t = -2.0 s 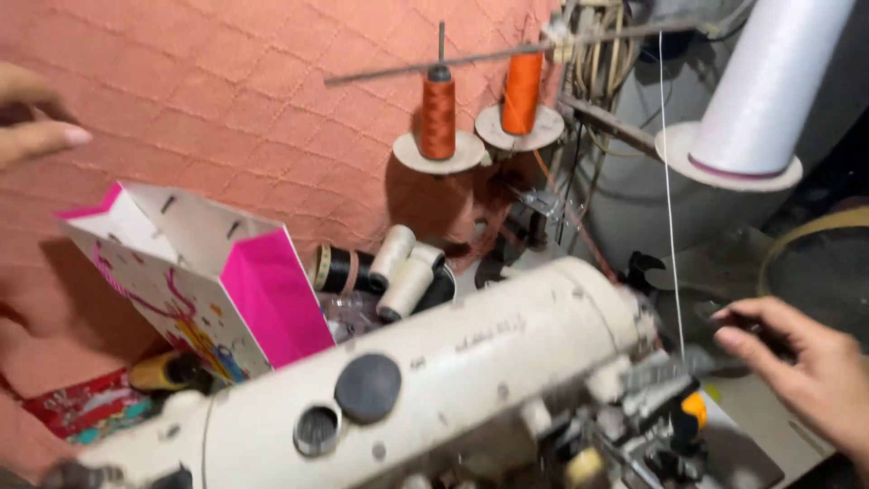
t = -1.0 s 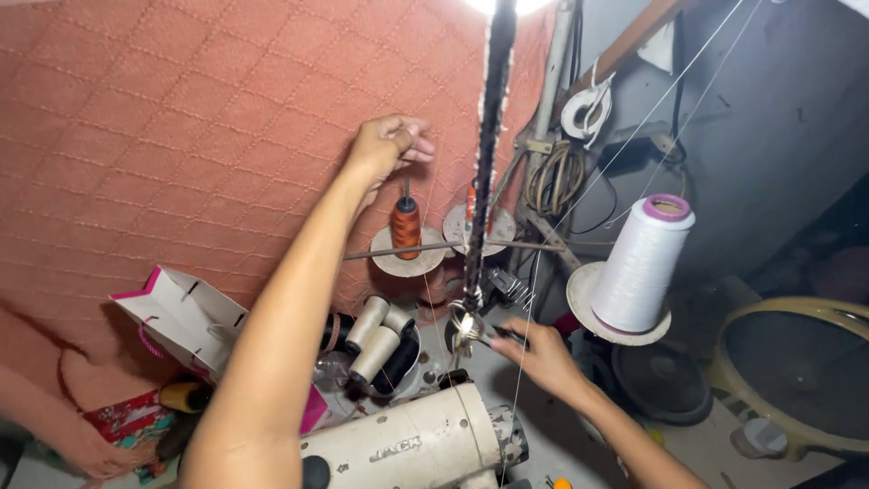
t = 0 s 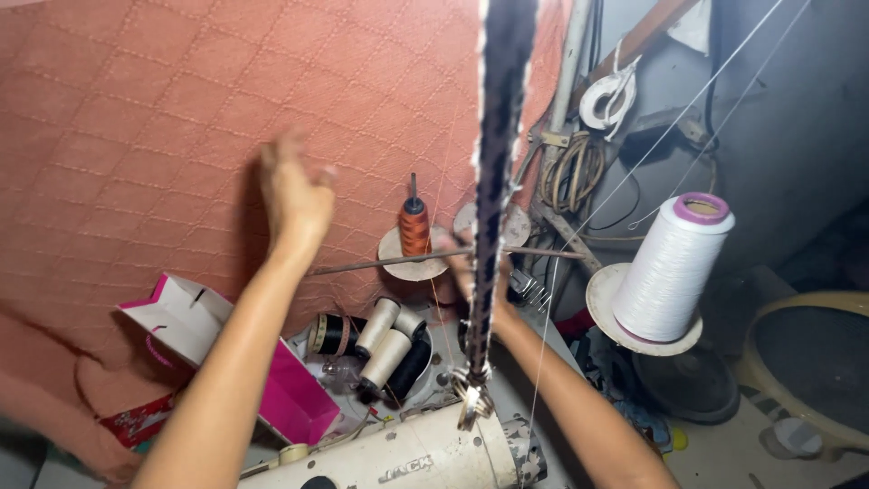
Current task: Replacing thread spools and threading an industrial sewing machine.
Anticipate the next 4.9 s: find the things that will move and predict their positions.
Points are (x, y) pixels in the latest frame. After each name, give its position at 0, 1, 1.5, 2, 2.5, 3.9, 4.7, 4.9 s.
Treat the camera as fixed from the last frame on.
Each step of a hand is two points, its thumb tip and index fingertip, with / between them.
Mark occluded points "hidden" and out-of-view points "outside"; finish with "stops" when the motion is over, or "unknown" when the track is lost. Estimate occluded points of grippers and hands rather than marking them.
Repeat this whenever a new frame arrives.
bright orange thread spool: (475, 215) (440, 239) (414, 298) (403, 297) (385, 293) (374, 299) (432, 306) (425, 305)
black thread snips: hidden hidden hidden (429, 283) (408, 286) hidden hidden hidden
left hand: (331, 168)/(307, 131) (222, 268)/(210, 251) (432, 315)/(414, 277) (421, 312)/(397, 281) (398, 316)/(374, 281) (387, 311)/(357, 281) (382, 367)/(368, 365) (383, 376)/(367, 372)
right hand: (446, 252)/(455, 240) (429, 256)/(437, 222) (416, 296)/(428, 278) (400, 284)/(409, 284) (386, 288)/(396, 292) (426, 350)/(421, 313) (456, 313)/(450, 298) (438, 316)/(441, 303)

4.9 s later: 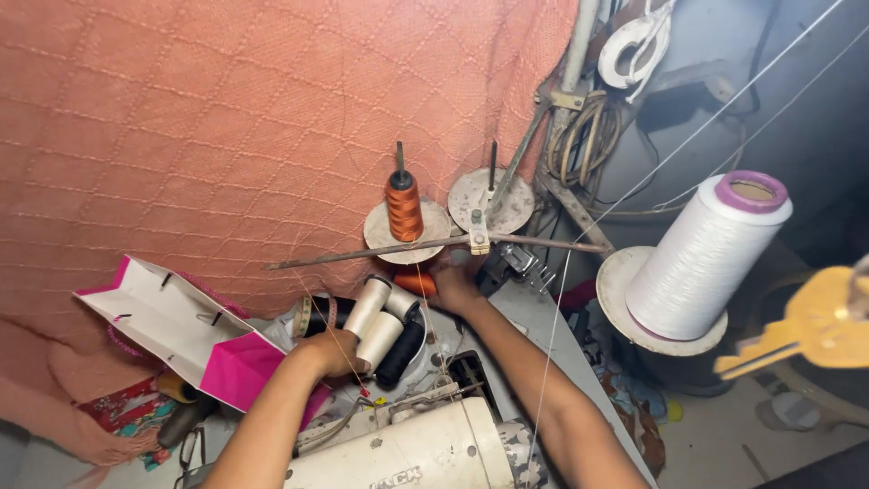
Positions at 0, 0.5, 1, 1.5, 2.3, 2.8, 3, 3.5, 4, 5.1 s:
bright orange thread spool: (415, 283) hidden hidden hidden (318, 272) hidden hidden hidden hidden hidden
rust-orange thread spool: (403, 208) (403, 208) (403, 208) (403, 208) (403, 208) (403, 208) (403, 208) (280, 169) (280, 284) hidden
cream thread spool: (367, 308) (367, 308) (367, 308) (367, 308) (367, 308) (367, 308) (367, 308) (367, 308) (367, 308) (446, 306)
left hand: (368, 364)/(352, 358) (325, 331)/(323, 330) (314, 321)/(312, 319) (221, 325)/(227, 310) (241, 318)/(252, 312) (235, 320)/(244, 319) (236, 322)/(246, 316) (234, 327)/(230, 331) (220, 325)/(234, 322) (319, 308)/(311, 303)
right hand: (429, 295)/(433, 280) (399, 289)/(398, 285) (367, 268)/(389, 256) (367, 280)/(382, 262) (339, 279)/(339, 259) (391, 279)/(395, 273) (383, 224)/(412, 173) (255, 174)/(240, 173) (291, 302)/(284, 277) (459, 336)/(435, 301)

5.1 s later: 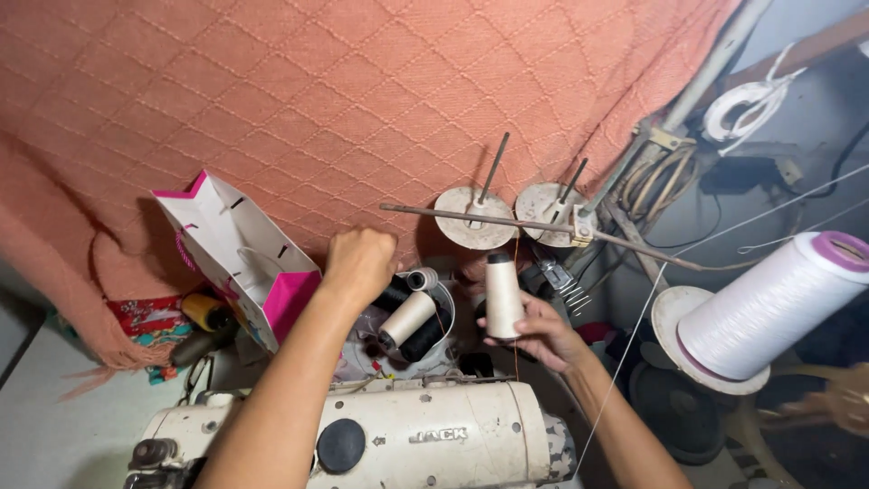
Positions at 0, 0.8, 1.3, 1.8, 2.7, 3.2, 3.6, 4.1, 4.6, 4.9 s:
cream thread spool: (502, 296) (492, 167) (479, 198) (487, 187) (480, 200) (480, 200) (480, 200) (480, 200) (495, 164) (546, 117)
left hand: (392, 265)/(383, 259) (386, 274)/(379, 268) (395, 274)/(388, 268) (392, 275)/(386, 268) (324, 255)/(329, 252) (409, 311)/(407, 307) (410, 315)/(402, 308) (459, 310)/(457, 313) (432, 301)/(429, 292) (434, 285)/(434, 279)
right hand: (517, 323)/(496, 288) (477, 184)/(509, 150) (498, 215)/(507, 209) (456, 217)/(460, 220) (501, 351)/(502, 351) (456, 281)/(453, 292) (496, 323)/(495, 336) (482, 355)/(482, 355) (492, 159)/(511, 133) (549, 128)/(593, 102)

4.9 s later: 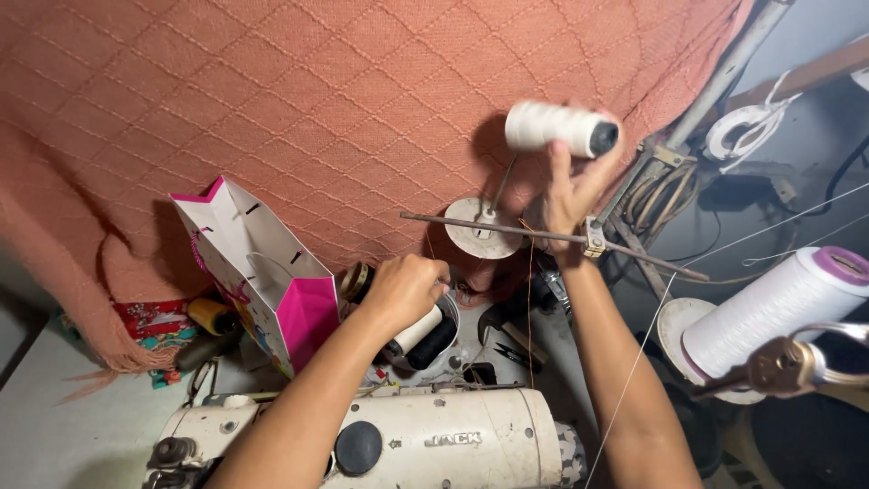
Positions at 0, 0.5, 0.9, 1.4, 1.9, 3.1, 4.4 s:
cream thread spool: (559, 130) (485, 267) (516, 281) (504, 298) (452, 283) (450, 267) (449, 269)
black thread snips: (517, 357) (517, 357) (517, 357) (517, 357) (517, 357) (540, 344) hidden
left hand: (444, 290)/(444, 284) (488, 313)/(461, 243) (406, 292)/(405, 290) (469, 310)/(469, 263) (465, 294)/(442, 263) (465, 256)/(438, 248) (468, 262)/(422, 245)
right hand: (562, 140)/(603, 117) (497, 248)/(508, 240) (525, 262)/(536, 260) (488, 294)/(510, 259) (575, 375)/(566, 364) (549, 353)/(546, 347) (546, 359)/(546, 355)

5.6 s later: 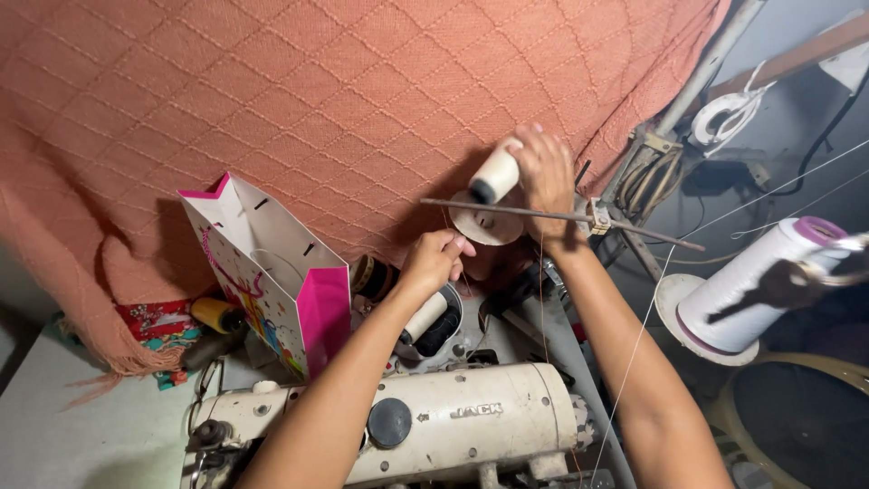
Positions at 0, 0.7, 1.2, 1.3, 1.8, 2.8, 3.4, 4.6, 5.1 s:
cream thread spool: (498, 171) (490, 194) stops
left hand: (461, 240)/(473, 253) (470, 254)/(474, 269) (489, 301)/(488, 307) (475, 310)/(473, 304) (462, 316)/(459, 302) (432, 241)/(436, 191) (342, 84)/(339, 80) (277, 46)/(272, 47) (350, 46)/(348, 47)
right hand: (497, 171)/(511, 143) (485, 213)/(507, 189) (501, 243)/(490, 242) (511, 218)/(500, 212) (499, 121)/(485, 123) (576, 326)/(571, 294) (633, 356)/(622, 335) (433, 111)/(450, 82) (412, 75)/(418, 60)

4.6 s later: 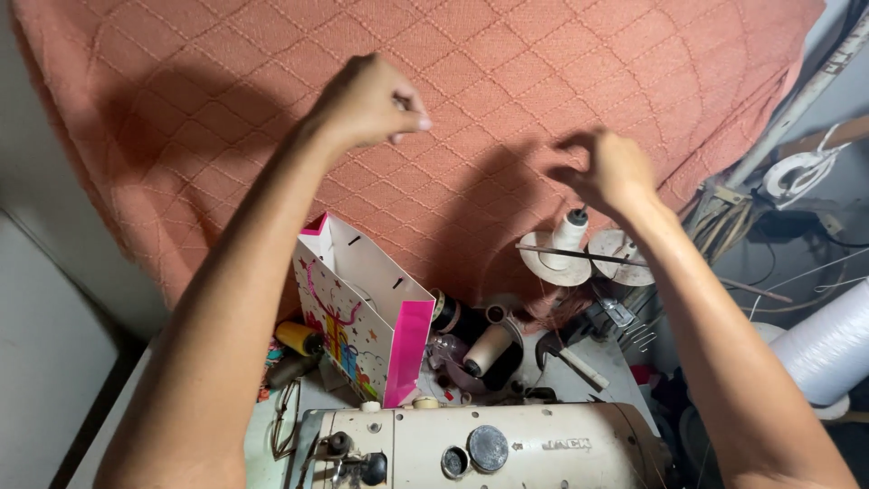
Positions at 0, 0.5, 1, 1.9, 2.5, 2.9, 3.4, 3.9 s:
left hand: (426, 126)/(423, 127) (484, 125)/(481, 126) (497, 134)/(491, 139) (570, 121)/(575, 118) (573, 122)/(578, 106) (618, 89)/(617, 92) (633, 5)/outside outside
right hand: (543, 174)/(555, 149) (536, 148)/(537, 135) (570, 167)/(570, 174) (588, 128)/(590, 124) (589, 121)/(624, 83) (613, 97)/(636, 68) (709, 1)/(699, 5) outside

